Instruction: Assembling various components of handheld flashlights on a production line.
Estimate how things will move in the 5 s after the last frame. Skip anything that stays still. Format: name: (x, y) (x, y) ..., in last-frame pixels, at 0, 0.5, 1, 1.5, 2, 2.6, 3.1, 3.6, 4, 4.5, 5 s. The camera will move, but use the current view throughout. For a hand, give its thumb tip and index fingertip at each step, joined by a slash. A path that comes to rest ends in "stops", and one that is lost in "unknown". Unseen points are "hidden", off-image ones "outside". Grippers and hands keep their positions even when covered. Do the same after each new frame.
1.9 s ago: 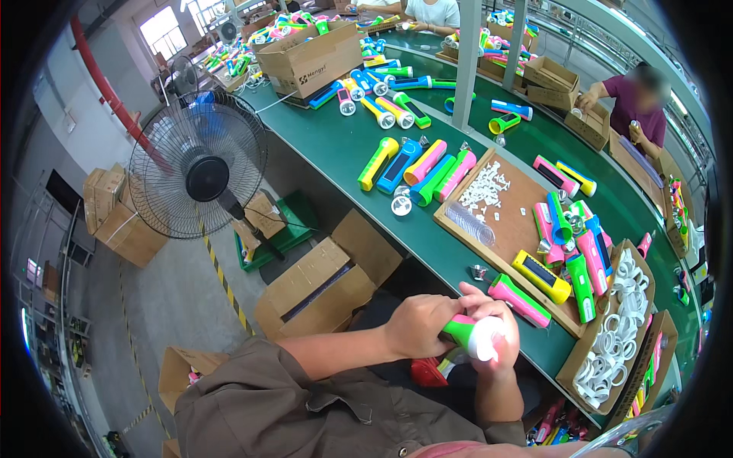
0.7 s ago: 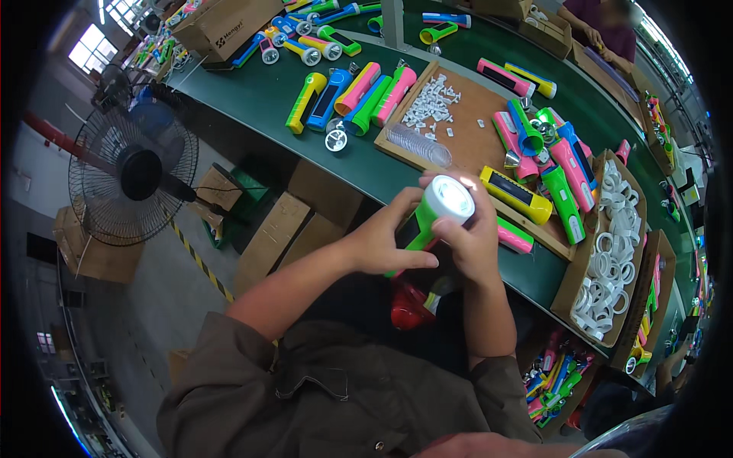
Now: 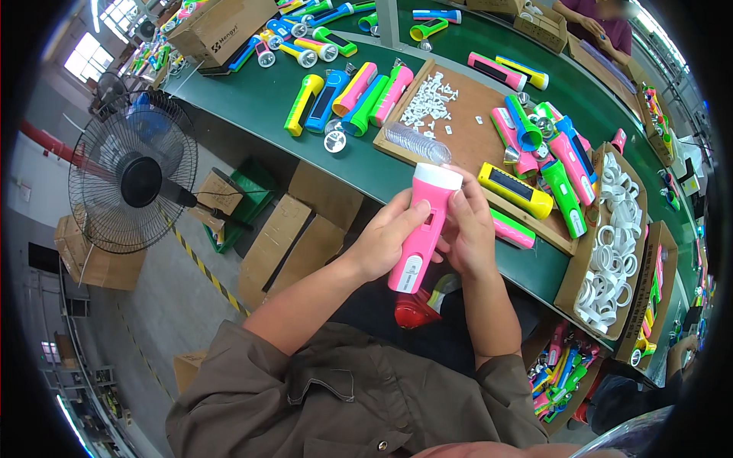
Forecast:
pink and green flashlight with white rim: (423, 229) (403, 258) (483, 35) outside stops
yellow and green flashlight: (429, 29) (429, 29) (429, 29) (429, 29) (398, 8) (528, 142) (574, 248) (497, 360) (556, 330) (471, 211) (595, 246)
green and blue flashlight: (369, 22) (369, 22) (369, 22) (369, 22) (369, 22) (365, 13) (310, 24) (532, 104) (530, 168) (528, 176) (528, 176)
green and pink flashlight with loose reflector: (510, 229) (510, 229) (510, 229) (510, 229) (510, 229) (510, 229) (510, 229) (510, 229) (510, 229) (510, 229) (508, 265)
left hand: (421, 201)/(436, 195) (412, 270)/(421, 239) (393, 294)/(396, 291) (391, 287)/(393, 285) (362, 268)/(375, 274) (363, 16)/(351, 11) (287, 40)/(295, 45) (539, 111)/(522, 100) (518, 209)/(522, 177) (431, 253)/(449, 259) (509, 263)/(504, 249)
right hand: (455, 191)/(446, 168) (419, 255)/(425, 213) (512, 21)/(513, 40) (427, 31)/(421, 25) (413, 17)/(407, 4) (543, 143)/(530, 116) (564, 257)/(577, 222) (458, 373)/(487, 345) (517, 331)/(543, 305) (442, 230)/(461, 184) (622, 271)/(615, 210)

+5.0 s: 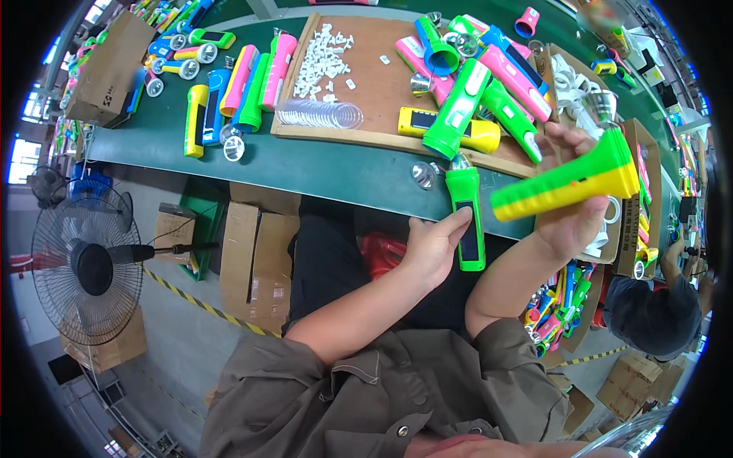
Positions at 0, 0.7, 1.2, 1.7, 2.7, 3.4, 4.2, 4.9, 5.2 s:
yellow and green flashlight: (567, 183) (607, 259) (577, 231) (579, 189) (416, 197) (404, 237) (396, 291) (422, 347) (424, 343)
green and blue flashlight: (457, 108) (457, 108) (457, 108) (428, 167) (238, 75) stops
green and pink flashlight with loose reflector: (465, 218) (368, 213) (213, 76) (197, 104) stops
left hand: (467, 211)/(458, 195) (379, 209)/(375, 194) (222, 91)/(197, 83) (422, 228)/(430, 205) (412, 250)/(385, 184) (418, 255)/(399, 214) (414, 286)/(393, 253) (427, 359)/(430, 319) (430, 352)/(439, 325)
right hand: (609, 213)/(584, 132) (628, 294)/(626, 221) (600, 270)/(593, 187) (624, 203)/(590, 149) (436, 183)/(403, 136) (433, 244)/(396, 180) (410, 286)/(426, 260) (426, 354)/(447, 336) (432, 346)/(448, 331)

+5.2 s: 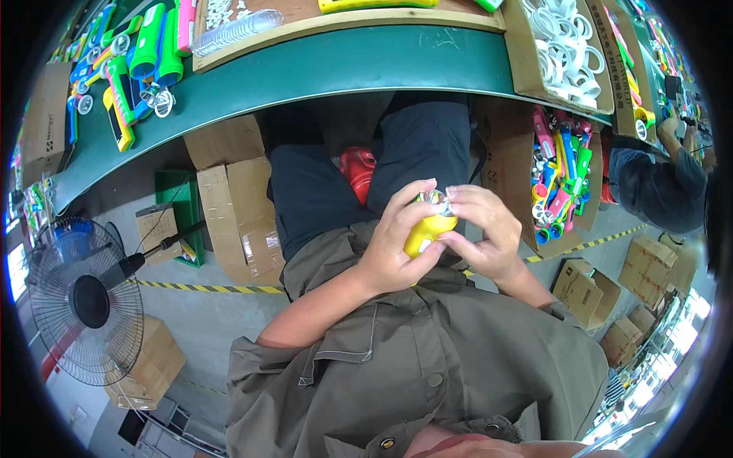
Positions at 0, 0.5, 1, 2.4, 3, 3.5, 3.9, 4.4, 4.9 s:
yellow and green flashlight: (427, 232) (423, 230) (429, 227) (330, 193) (278, 128) (274, 86) (283, 87) (306, 130) (327, 120)
clear plastic lens: hidden hidden hidden hidden (269, 88) (273, 46) (275, 52) (299, 95) (325, 78)
left hand: (439, 244)/(438, 205) (439, 247)/(428, 197) (443, 243)/(437, 192) (350, 192)/(309, 153) (320, 138)/(239, 92) (324, 112)/(242, 42) (327, 100)/(242, 44) (335, 148)/(285, 86) (369, 143)/(299, 71)
right hand: (438, 235)/(451, 209) (443, 233)/(446, 208) (453, 210)/(452, 191) (269, 85)/(267, 91) (298, 87)/(279, 74) (351, 13)/outside (274, 103)/(250, 60) (514, 1)/outside (545, 30)/(552, 6)

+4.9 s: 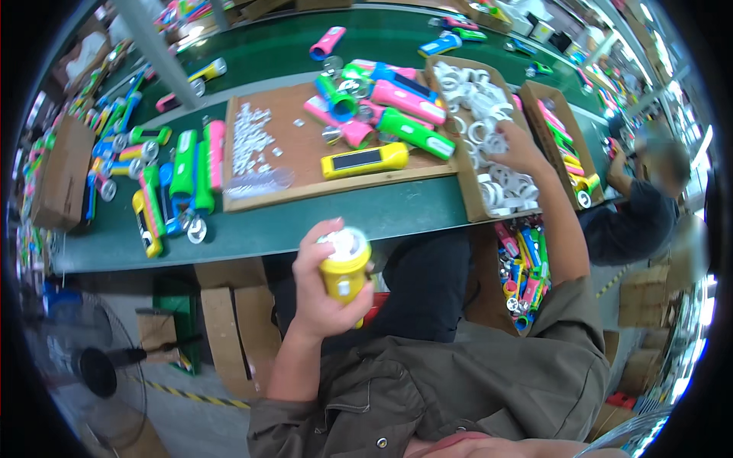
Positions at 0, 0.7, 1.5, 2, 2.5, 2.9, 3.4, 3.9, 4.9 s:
yellow and green flashlight: (346, 273) (333, 231) (350, 220) (392, 213) (414, 298) (424, 288) (401, 115) (362, 113) (388, 200)
white plastic ring: (495, 143) (326, 197) (350, 200) (403, 176) (450, 233) (471, 236) (448, 36) (413, 96) (399, 182)
clear plastic lens: (344, 245) hidden hidden hidden hidden hidden (422, 98) (379, 82) hidden
left hand: (369, 284)/(334, 246) (356, 236)/(332, 217) (379, 222)/(335, 186) (415, 234)/(390, 191) (457, 315)/(463, 265) (460, 302)/(464, 239) (421, 156)/(421, 86) (407, 158)/(397, 85) (433, 211)/(395, 146)
right hand: (492, 157)/(497, 132) (333, 239)/(327, 190) (344, 250)/(339, 200) (376, 235)/(381, 160) (431, 302)/(439, 196) (452, 293)/(446, 227) (509, 111)/(468, 2) (404, 170)/(395, 87) (416, 208)/(363, 157)

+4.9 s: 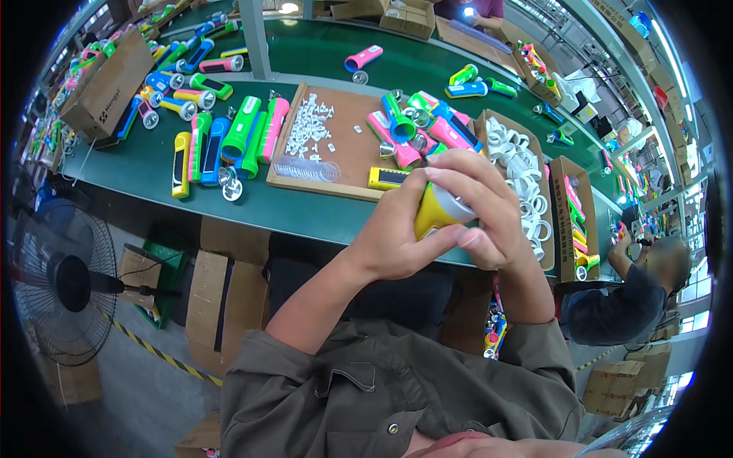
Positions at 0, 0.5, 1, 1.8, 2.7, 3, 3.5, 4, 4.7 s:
yellow and green flashlight: (436, 214) (412, 230) (426, 185) (436, 174) (422, 198) (426, 197) (440, 159) (429, 161) (422, 187)
white plastic ring: (455, 202) (452, 196) (452, 181) (454, 175) (454, 152) (455, 155) (459, 145) (444, 122) (448, 166)
left hand: (466, 234)/(448, 176) (424, 197)/(460, 216) (460, 217)/(440, 164) (456, 199)/(445, 150) (453, 188)/(449, 183) (458, 195)/(454, 187) (456, 181)/(436, 150) (444, 177)/(440, 155) (447, 215)/(439, 196)
right hand: (462, 223)/(432, 175) (481, 198)/(429, 173) (437, 185)/(393, 159) (435, 170)/(408, 136) (476, 75)/(416, 104) (453, 123)/(407, 152) (445, 123)/(414, 136) (462, 99)/(429, 108) (423, 168)/(421, 170)

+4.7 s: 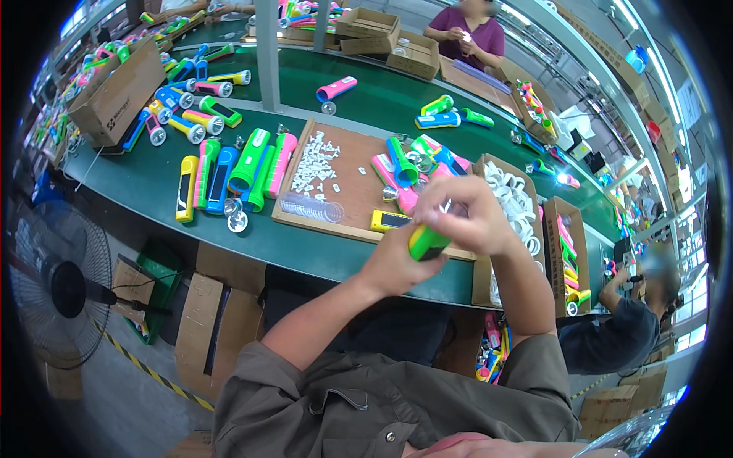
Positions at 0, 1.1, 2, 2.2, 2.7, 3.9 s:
yellow and green flashlight: (428, 238) hidden (371, 105) stops
pink and blue flashlight: (337, 88) (330, 92) (366, 309) (374, 312) (361, 285) (333, 342)
white plastic ring: (449, 213) hidden (360, 111) stops
left hand: (445, 259)/(439, 240) (323, 289)/(329, 290) (388, 270)/(401, 252) (402, 304)/(394, 260) (401, 298)/(378, 246) (348, 356)/(337, 326)
right hand: (428, 217)/(425, 219) (334, 86)/(318, 78) (401, 302)/(393, 199) (418, 273)/(421, 241) (400, 330)/(345, 226) (341, 206)/(337, 199)

